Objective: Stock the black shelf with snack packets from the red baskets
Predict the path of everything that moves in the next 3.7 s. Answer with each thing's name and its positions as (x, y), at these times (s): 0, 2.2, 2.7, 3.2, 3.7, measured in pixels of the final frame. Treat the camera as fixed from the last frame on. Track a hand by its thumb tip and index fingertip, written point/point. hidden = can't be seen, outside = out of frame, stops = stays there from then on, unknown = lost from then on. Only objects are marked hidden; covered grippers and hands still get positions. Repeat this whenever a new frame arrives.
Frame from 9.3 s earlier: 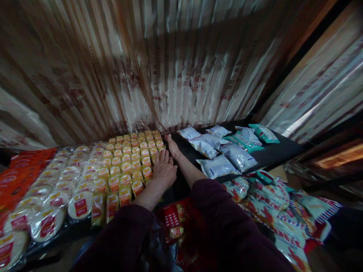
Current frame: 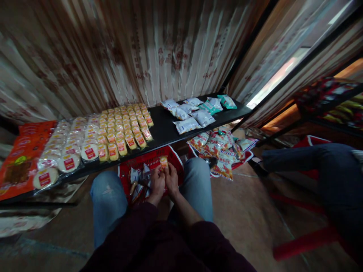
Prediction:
small yellow cake packet: (164, 163) hidden (152, 125) stops

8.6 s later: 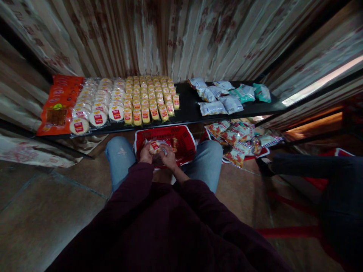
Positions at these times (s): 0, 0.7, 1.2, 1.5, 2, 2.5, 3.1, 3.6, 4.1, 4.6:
round white cake packet with red label: (155, 147) (158, 148) (158, 150) (159, 147) (159, 143) (116, 114) (108, 108) (110, 108) (111, 107) (114, 106)
left hand: (152, 143)/(153, 141) (152, 143)/(152, 143) (155, 145)/(152, 145) (158, 150)/(154, 146) (155, 144)/(154, 142) (116, 122)/(115, 120) (107, 117)/(105, 113) (111, 118)/(107, 112) (119, 122)/(117, 115) (120, 120)/(117, 113)
right hand: (160, 151)/(158, 147) (164, 148)/(163, 145) (166, 146)/(166, 145) (164, 151)/(165, 146) (164, 146)/(167, 139) (129, 127)/(130, 114) (120, 127)/(116, 115) (120, 128)/(119, 115) (123, 128)/(118, 116) (126, 128)/(122, 119)

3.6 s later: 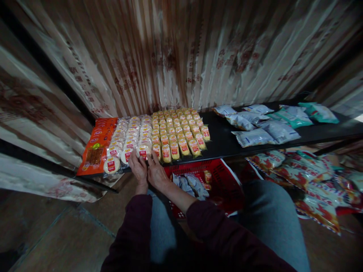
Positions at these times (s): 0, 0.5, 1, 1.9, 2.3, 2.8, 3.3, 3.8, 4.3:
left hand: (140, 156)/(136, 150) (147, 160)/(145, 152) (148, 158)/(146, 151) (150, 160)/(145, 150) (150, 160)/(144, 150) (159, 162)/(154, 150) (167, 160)/(163, 148) stops
right hand: (149, 168)/(148, 153) (151, 168)/(147, 155) (154, 167)/(150, 157) (156, 170)/(152, 158) (157, 170)/(153, 158) (177, 164)/(174, 151) (182, 152)/(186, 140) (181, 152)/(185, 140) (187, 157)/(189, 144)

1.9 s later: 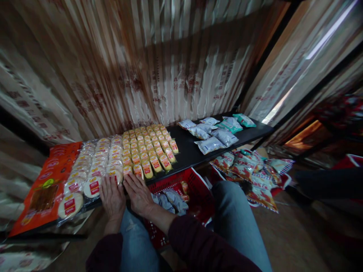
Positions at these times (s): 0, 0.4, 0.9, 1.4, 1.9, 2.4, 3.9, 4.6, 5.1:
small yellow cake packet: (184, 187) (184, 187) (184, 187) (184, 187) (184, 187) (184, 187) hidden (176, 194) (173, 193)
left hand: (121, 185)/(114, 175) (121, 185)/(113, 175) (130, 186)/(123, 173) (140, 180)/(134, 169) (140, 180)/(134, 168) (139, 181)/(132, 169) (180, 195)/(181, 195) (174, 196)/(176, 195) (174, 195)/(176, 196)
right hand: (128, 196)/(122, 183) (129, 196)/(123, 182) (149, 184)/(144, 170) (153, 169)/(156, 156) (153, 169)/(156, 156) (158, 173)/(159, 160) unknown

